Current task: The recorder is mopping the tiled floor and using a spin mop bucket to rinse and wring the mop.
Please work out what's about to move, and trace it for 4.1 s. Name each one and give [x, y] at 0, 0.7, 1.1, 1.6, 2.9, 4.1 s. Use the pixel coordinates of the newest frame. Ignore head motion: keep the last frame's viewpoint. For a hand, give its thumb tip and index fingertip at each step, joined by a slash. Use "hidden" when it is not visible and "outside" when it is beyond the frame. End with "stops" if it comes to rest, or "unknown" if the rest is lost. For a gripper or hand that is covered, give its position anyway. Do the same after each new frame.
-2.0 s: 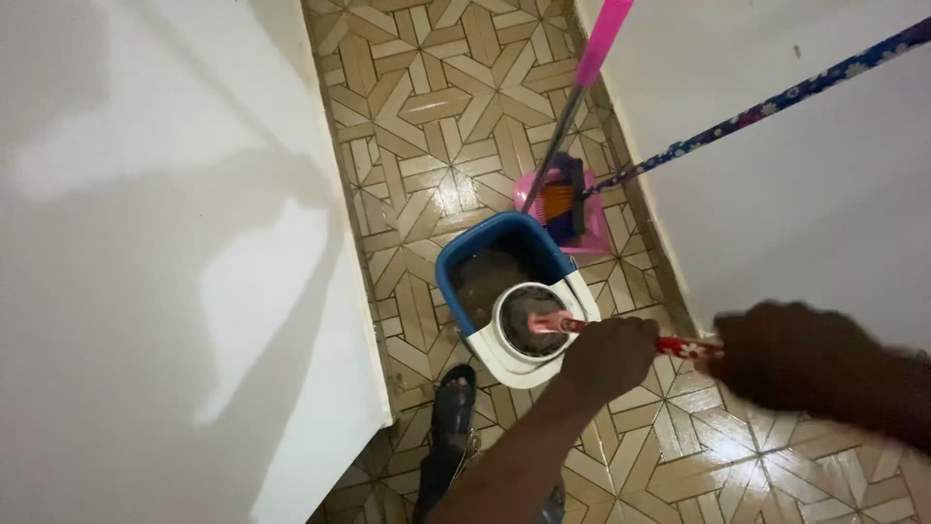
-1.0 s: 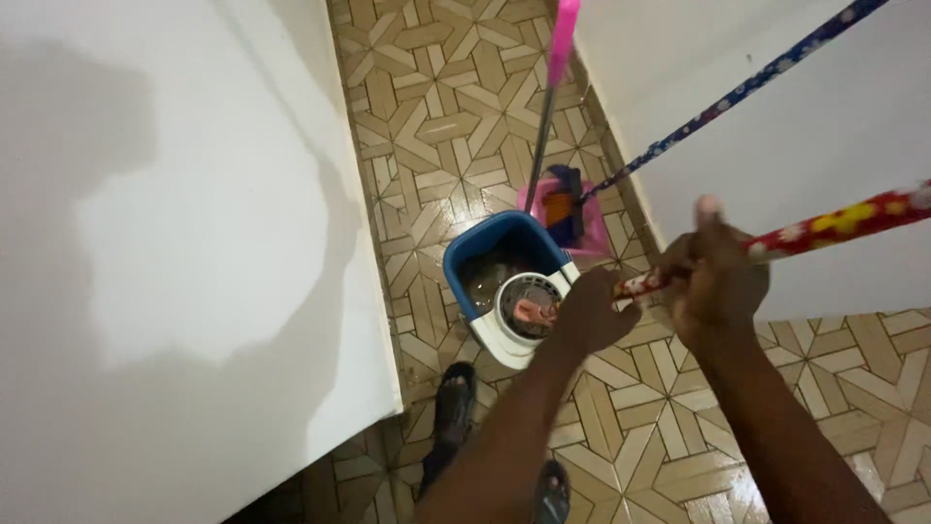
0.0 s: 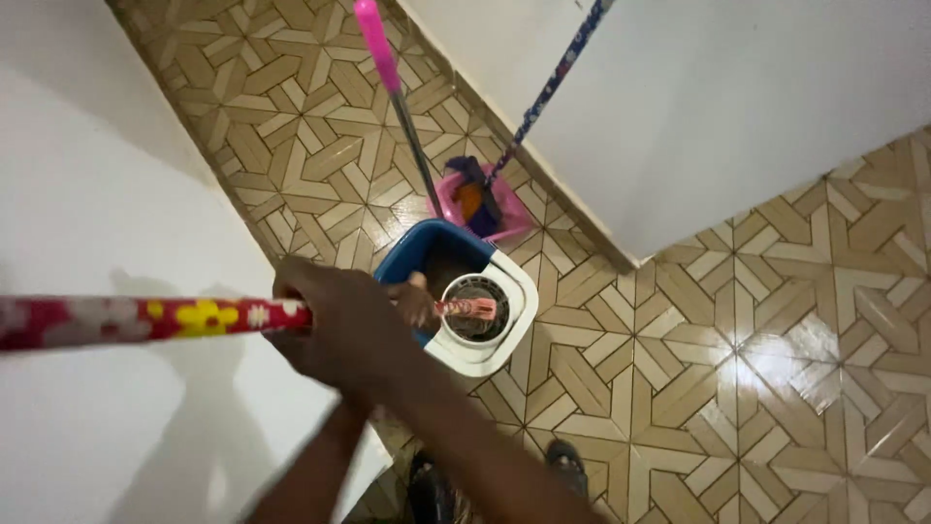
mop with red floral handle: [288, 313] [325, 297] [361, 280] [375, 260] [329, 365] [368, 267]
left hand: [540, 288]/[500, 293] [455, 312]/[472, 295] [457, 297]/[465, 280] [428, 292]/[434, 279] [461, 261]/[465, 244] [462, 265]/[458, 263]
right hand: [256, 358]/[280, 329] [289, 329]/[307, 314] [330, 269]/[352, 293] [317, 264]/[337, 277] [298, 371]/[304, 361] [291, 263]/[321, 282]

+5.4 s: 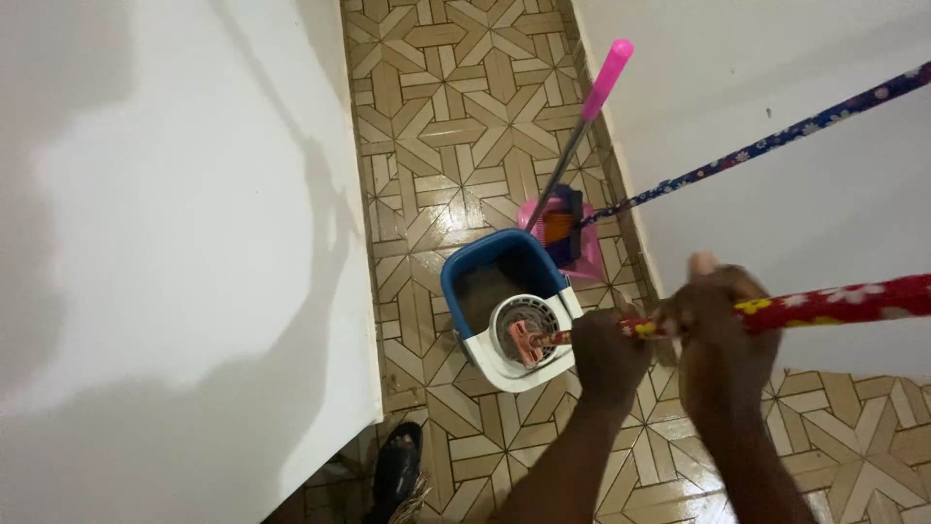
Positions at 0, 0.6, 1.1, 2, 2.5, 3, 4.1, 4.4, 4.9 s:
mop with red floral handle: [643, 329] [640, 316] [648, 307] [646, 309] [656, 287] [654, 296] [639, 295] [633, 295] [642, 293]
left hand: [655, 326]/[647, 329] [668, 330]/[646, 334] [674, 312]/[664, 312] [668, 321]/[655, 318] [677, 276]/[660, 284] [680, 320]/[669, 324] [661, 300]/[669, 289] [653, 304]/[636, 301] [671, 297]/[658, 291]
right hand: [686, 272]/[689, 311] [685, 250]/[679, 293] [685, 244]/[688, 286] [690, 252]/[699, 295] [713, 219]/[691, 269] [682, 231]/[682, 281] [670, 244]/[680, 281] [654, 244]/[671, 281] [666, 240]/[676, 277]

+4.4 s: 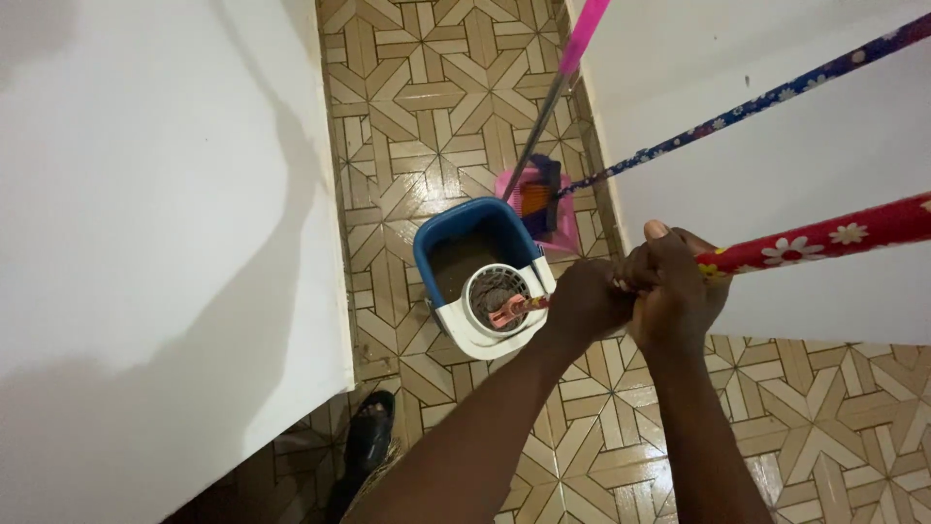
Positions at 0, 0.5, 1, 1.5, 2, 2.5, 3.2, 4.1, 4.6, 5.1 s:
mop with red floral handle: [626, 284] [636, 281] [643, 282] [676, 238] [646, 274] [634, 263] [635, 268] [644, 268] [633, 282] [625, 282]
left hand: [646, 293]/[627, 289] [666, 286]/[652, 280] [662, 286]/[655, 278] [625, 267]/[622, 271] [646, 308]/[634, 295] [642, 269]/[645, 272] [651, 267]/[645, 265] [636, 280]/[630, 283] [656, 300]/[653, 288] [656, 290]/[651, 281]
right hand: [654, 229]/[670, 270] [667, 226]/[676, 266] [681, 237]/[689, 273] [641, 216]/[658, 255] [723, 186]/[706, 250] [663, 205]/[655, 244] [659, 216]/[671, 260] [721, 168]/[708, 230] [676, 210]/[682, 253] [648, 220]/[659, 261]

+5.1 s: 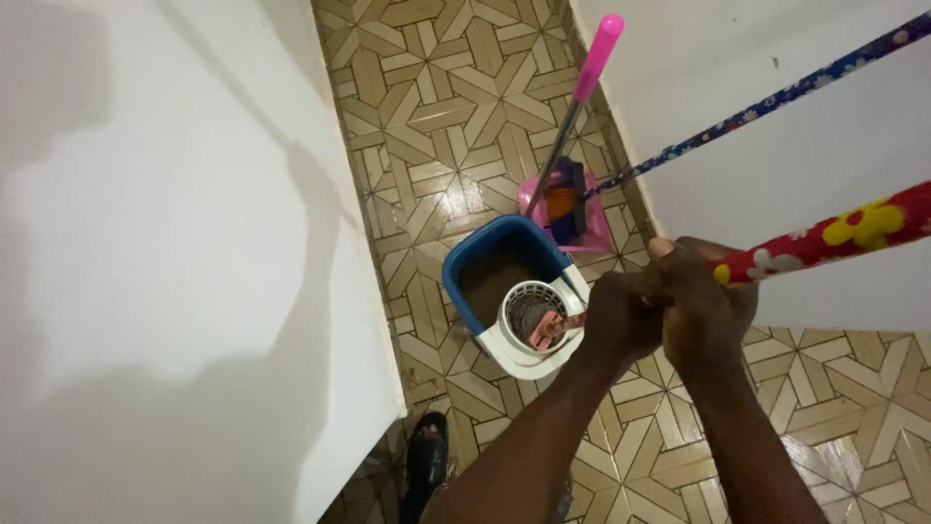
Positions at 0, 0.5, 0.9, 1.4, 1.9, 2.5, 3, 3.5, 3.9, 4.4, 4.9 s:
mop with red floral handle: [652, 298] [670, 281] [671, 271] [678, 276] [672, 272] [640, 286] [643, 286] [711, 274] [737, 255] [699, 264] [701, 285]
left hand: [685, 297]/[679, 288] [687, 271]/[694, 276] [688, 301]/[694, 282] [683, 244]/[676, 278] [703, 268]/[688, 271] [671, 263]/[656, 276] [675, 268]/[648, 277] [740, 277]/[715, 278] [754, 259]/[729, 261] [701, 240]/[679, 288] [718, 267]/[693, 288]
right hand: [670, 241]/[687, 283] [691, 233]/[695, 259] [697, 215]/[712, 253] [775, 154]/[762, 228] [747, 159]/[730, 221] [688, 206]/[700, 272] [692, 200]/[697, 256] [730, 228]/[758, 218] [766, 136]/[757, 200] outside/[867, 171] [829, 182]/[815, 243]

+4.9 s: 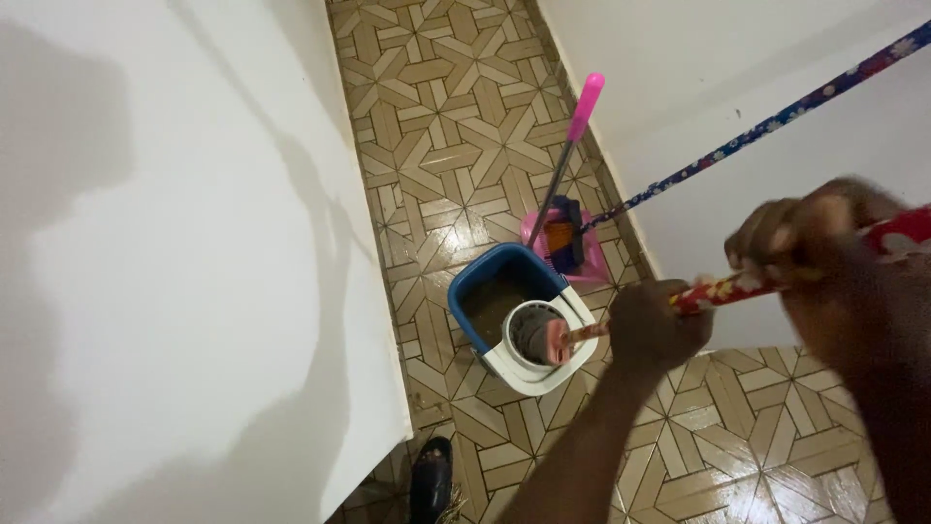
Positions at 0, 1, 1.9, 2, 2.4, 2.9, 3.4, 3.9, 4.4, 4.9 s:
mop with red floral handle: [701, 297] [665, 297] [652, 307] [654, 312] [658, 316] [664, 300] [667, 306] [701, 304] [714, 309] [725, 327]
left hand: [716, 288]/[694, 310] [669, 300]/[641, 312] [650, 320]/[635, 329] [652, 327]/[640, 329] [652, 342]/[637, 340] [695, 300]/[657, 305] [689, 322]/[669, 334] [724, 311]/[696, 315] [733, 308]/[702, 323] [742, 329]/[711, 333]
right hand: [795, 195]/[791, 247] [821, 169]/[790, 252] [789, 222]/[769, 270] [813, 234]/[792, 289] [815, 213]/[775, 287] [792, 227]/[744, 269] [756, 229]/[758, 285] [775, 223]/[779, 273] [796, 235]/[807, 291] [827, 274]/[823, 329]

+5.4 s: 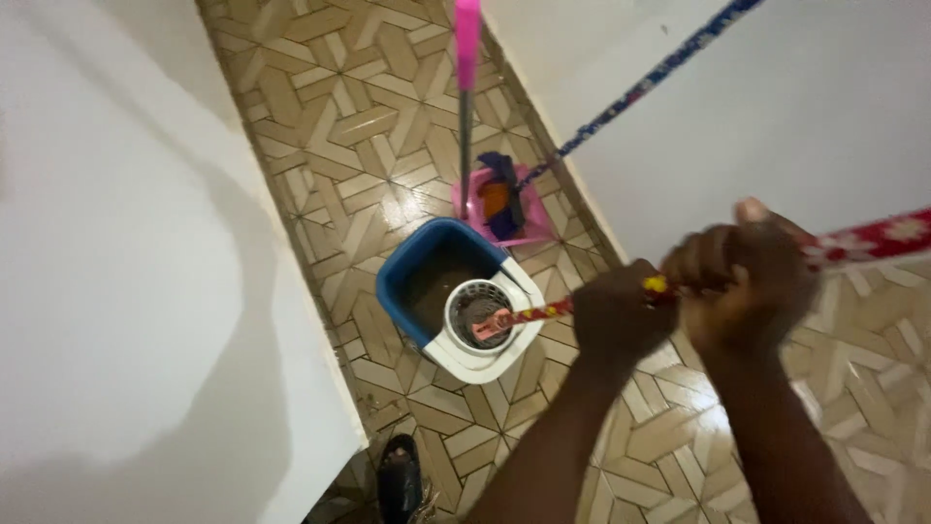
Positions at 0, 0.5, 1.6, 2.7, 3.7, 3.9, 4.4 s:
mop with red floral handle: [658, 287] [647, 287] [629, 281] [628, 252] [623, 260] [620, 254] [629, 261]
left hand: [672, 276]/[651, 288] [649, 275]/[626, 287] [632, 298]/[612, 307] [646, 244]/[632, 235] [656, 263]/[629, 268] [647, 251]/[625, 261] [646, 249]/[625, 266]
right hand: [751, 212]/[753, 266] [749, 191]/[750, 261] [718, 166]/[715, 234] [672, 154]/[665, 222] [694, 143]/[688, 193] [674, 153]/[663, 197] [689, 147]/[708, 227]

